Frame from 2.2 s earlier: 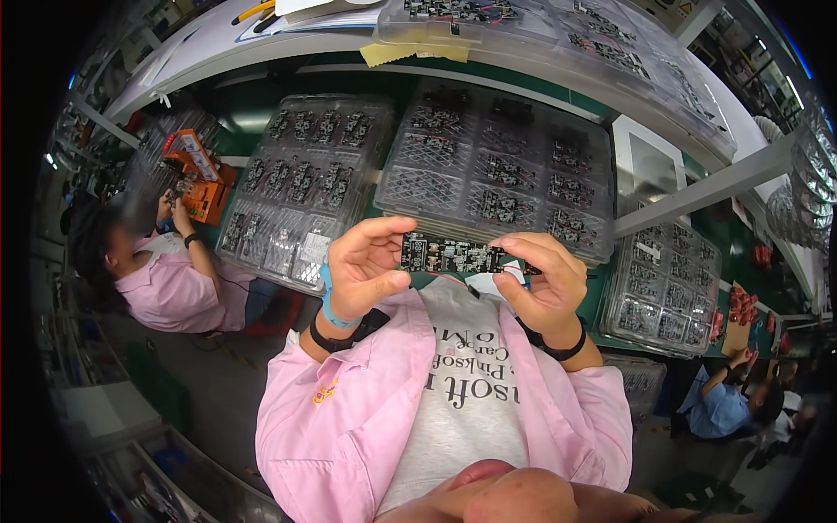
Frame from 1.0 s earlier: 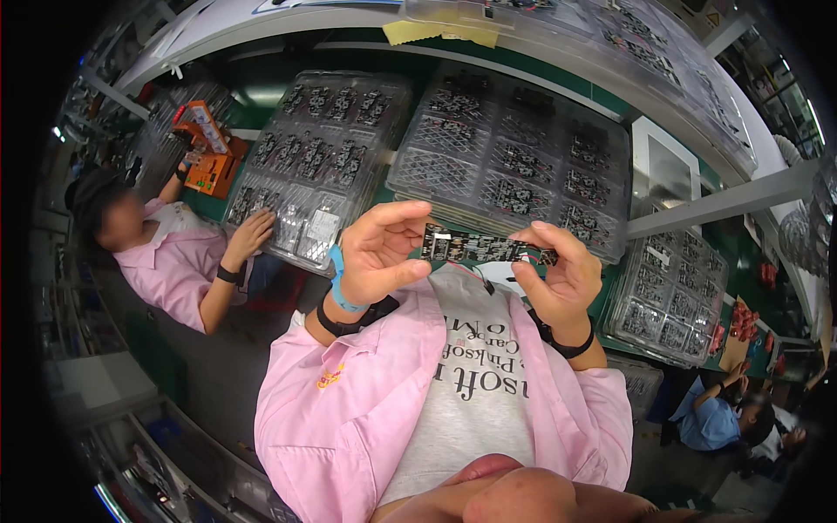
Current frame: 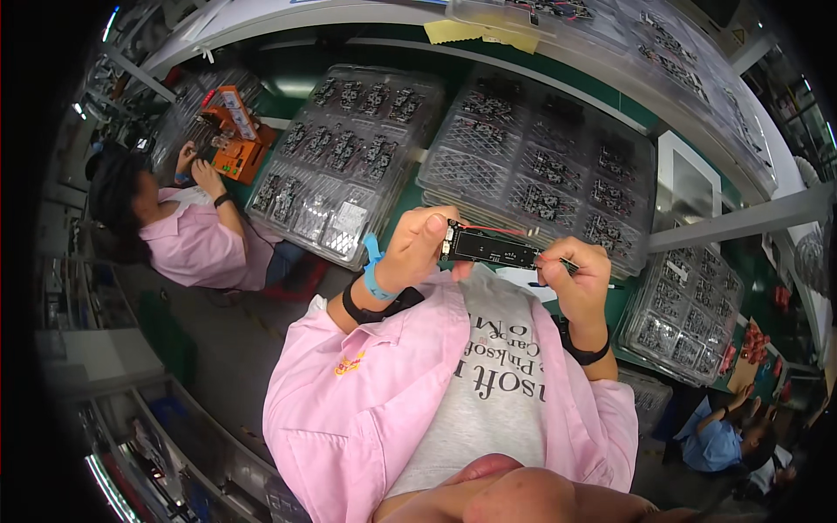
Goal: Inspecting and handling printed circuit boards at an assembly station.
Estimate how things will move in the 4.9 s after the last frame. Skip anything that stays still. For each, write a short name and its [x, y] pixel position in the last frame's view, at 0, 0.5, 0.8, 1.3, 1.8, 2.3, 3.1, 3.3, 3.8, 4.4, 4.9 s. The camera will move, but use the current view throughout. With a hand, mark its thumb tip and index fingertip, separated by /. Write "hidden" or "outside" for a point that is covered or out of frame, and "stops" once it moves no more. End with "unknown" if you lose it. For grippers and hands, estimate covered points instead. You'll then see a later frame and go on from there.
black circuit board with red wires: [492, 248] [490, 252] [493, 252] [497, 252] [500, 257] [503, 265] [578, 173] hidden hidden hidden hidden
black circuit board with red wires: hidden hidden hidden hidden hidden hidden hidden hidden hidden [536, 107] [516, 223]
left hand: [439, 217]/[458, 251] [433, 225]/[449, 253] [440, 219]/[456, 248] [441, 217]/[470, 248] [463, 217]/[479, 248] [495, 218]/[490, 256] [492, 214]/[485, 225] [496, 211]/[488, 221] [490, 210]/[484, 220] [459, 197]/[461, 185] [473, 244]/[477, 178]
right hand: [543, 261]/[545, 266] [540, 268]/[543, 269] [540, 267]/[546, 268] [543, 268]/[545, 265] [551, 244]/[539, 235] [561, 218]/[549, 218] [585, 188]/[579, 188] [628, 144]/[631, 140] [590, 130]/[597, 124] [547, 113]/[539, 115] [574, 237]/[555, 216]

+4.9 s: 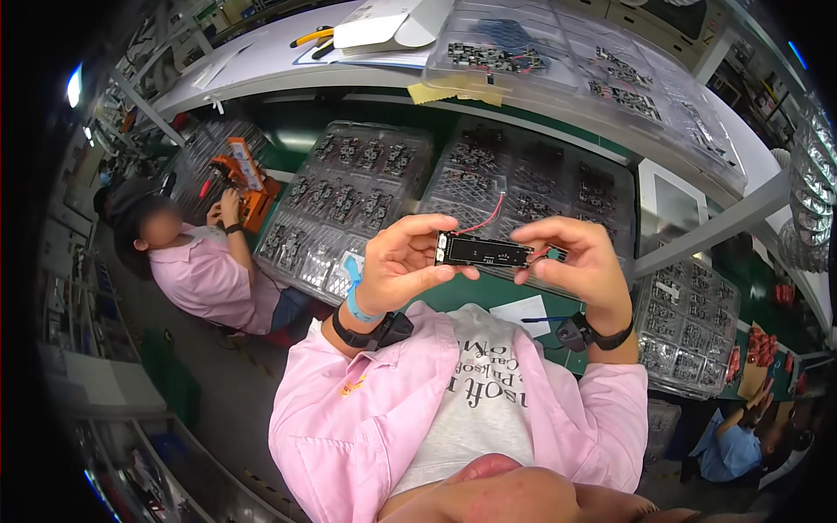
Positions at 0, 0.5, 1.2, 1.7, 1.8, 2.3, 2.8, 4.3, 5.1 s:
black circuit board with red wires: [484, 252] [481, 273] [486, 273] [461, 275] [470, 280] [475, 301] [484, 274] [497, 280] [491, 283]
left hand: [450, 273]/[450, 218] [441, 294]/[445, 238] [446, 293]/[453, 238] [434, 267]/[443, 227] [436, 265]/[450, 232] [452, 285]/[477, 258] [452, 274]/[461, 242] [461, 307]/[470, 251] [458, 311]/[469, 258]
right hand: [533, 259]/[517, 244] [550, 279]/[530, 263] [557, 279]/[534, 265] [551, 245]/[541, 211] [529, 266]/[522, 230] [536, 262]/[525, 248] [519, 282]/[501, 275] [542, 283]/[534, 265] [530, 283]/[525, 268]

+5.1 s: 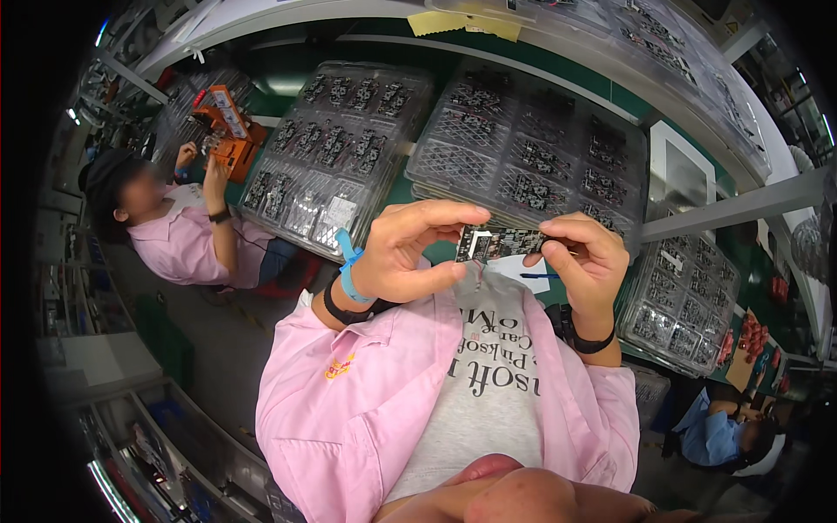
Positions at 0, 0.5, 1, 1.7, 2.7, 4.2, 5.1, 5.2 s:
black circuit board with red wires: [502, 242] [501, 242] [552, 163] hidden hidden hidden hidden hidden
black circuit board with red wires: hidden hidden hidden hidden [512, 144] [473, 245] [469, 233] [469, 233]
left hand: [462, 273]/[478, 211] [454, 258]/[470, 201] [476, 214]/[484, 176] [465, 193]/[468, 173] [480, 200]/[478, 178] [437, 271]/[435, 216] [437, 256]/[436, 199] [437, 259]/[436, 199]
right hand: [547, 245]/[543, 227] [554, 253]/[546, 237] [579, 177]/[576, 169] [627, 148]/[630, 142] [518, 151]/[513, 128] [545, 253]/[532, 228] [533, 236]/[526, 209] [531, 240]/[521, 215]

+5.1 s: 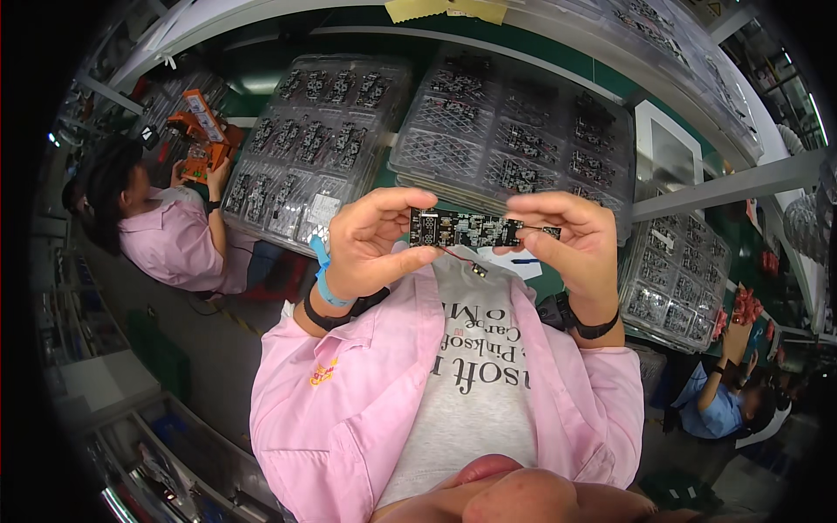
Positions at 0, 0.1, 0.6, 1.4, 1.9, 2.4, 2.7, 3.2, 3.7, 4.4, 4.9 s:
black circuit board with red wires: [464, 229] [464, 229] [468, 232] [470, 229] [459, 230] [458, 225] [459, 229] [465, 247] [469, 253] [472, 263] [466, 263]
left hand: [432, 255]/[427, 195] [432, 258]/[426, 196] [434, 263]/[432, 200] [441, 270]/[441, 200] [411, 218]/[436, 229] [399, 182]/[445, 245] [411, 177]/[449, 244] [434, 195]/[444, 260] [436, 198]/[441, 266] [439, 205]/[441, 275] [429, 208]/[437, 272]
right hand: [532, 229]/[522, 201] [529, 233]/[518, 207] [533, 234]/[522, 217] [528, 233]/[520, 217] [503, 241]/[492, 228] [506, 232]/[487, 235] [511, 216]/[497, 192] [521, 186]/[510, 181] [522, 186]/[516, 185] [529, 227]/[527, 216] [525, 214]/[519, 191]

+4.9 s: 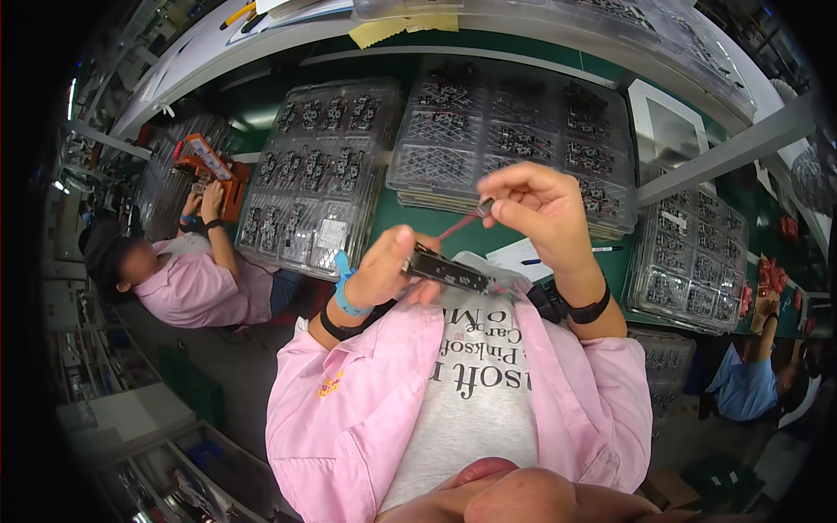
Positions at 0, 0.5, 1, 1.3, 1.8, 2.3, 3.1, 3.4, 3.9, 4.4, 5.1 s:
black circuit board with red wires: [447, 272] [434, 240] [442, 235] [441, 232] [443, 228] [555, 131] [516, 115] hidden hidden hidden hidden
black circuit board with red wires: [439, 118] [439, 118] [439, 118] [439, 118] [439, 118] [439, 118] [439, 118] [444, 116] [427, 138] [434, 197] [425, 213]
left hand: [403, 224]/[427, 283] [361, 209]/[416, 257] [401, 226]/[431, 254] [402, 220]/[434, 249] [405, 214]/[438, 243] [253, 401]/[403, 407] [259, 261]/[395, 284] [258, 268]/[422, 319] [390, 201]/[394, 182] [425, 219]/[425, 178] [412, 238]/[419, 198]
right hand: [499, 217]/[488, 195] [490, 246]/[469, 230] [450, 238]/[450, 235] [447, 234]/[448, 235] [451, 231]/[449, 234] [561, 139]/[559, 132] [516, 123]/[509, 108] [458, 128]/[455, 118] [447, 128]/[454, 128] [480, 177]/[482, 181] [542, 175]/[520, 183]

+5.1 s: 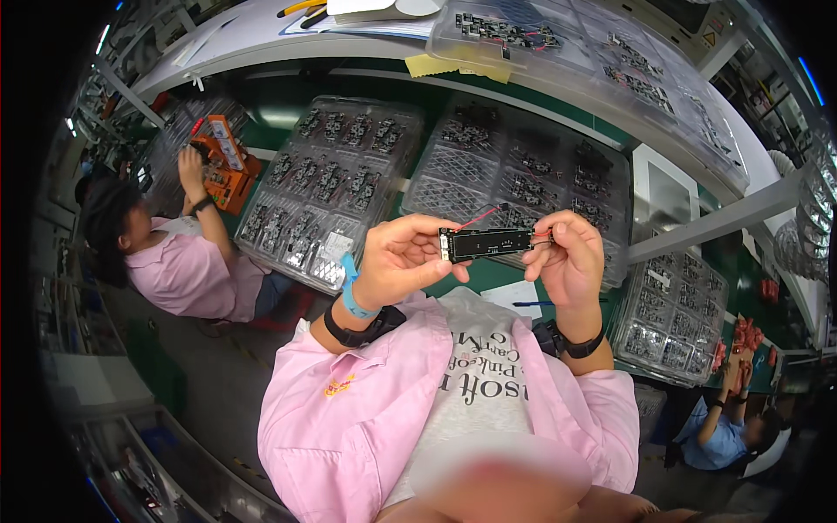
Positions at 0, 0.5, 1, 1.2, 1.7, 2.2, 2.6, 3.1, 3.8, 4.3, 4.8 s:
black circuit board with red wires: [487, 243] [503, 246] [490, 264] [489, 276] [495, 289] [488, 295] [483, 262] [485, 250] stops
left hand: [446, 264]/[457, 229] [448, 252]/[458, 222] [446, 265]/[459, 239] [448, 270]/[461, 249] [456, 279]/[467, 263] [450, 280]/[464, 260] [450, 268]/[462, 231] [452, 272]/[457, 216] [451, 278]/[457, 230] [447, 252]/[457, 230] [448, 246]/[456, 235]
right hand: [562, 226]/[543, 230] [544, 256]/[527, 237] [530, 244]/[525, 219] [516, 270]/[503, 250] [544, 246]/[532, 241] [540, 232]/[525, 231] [525, 270]/[503, 262] [525, 265]/[524, 238] stops

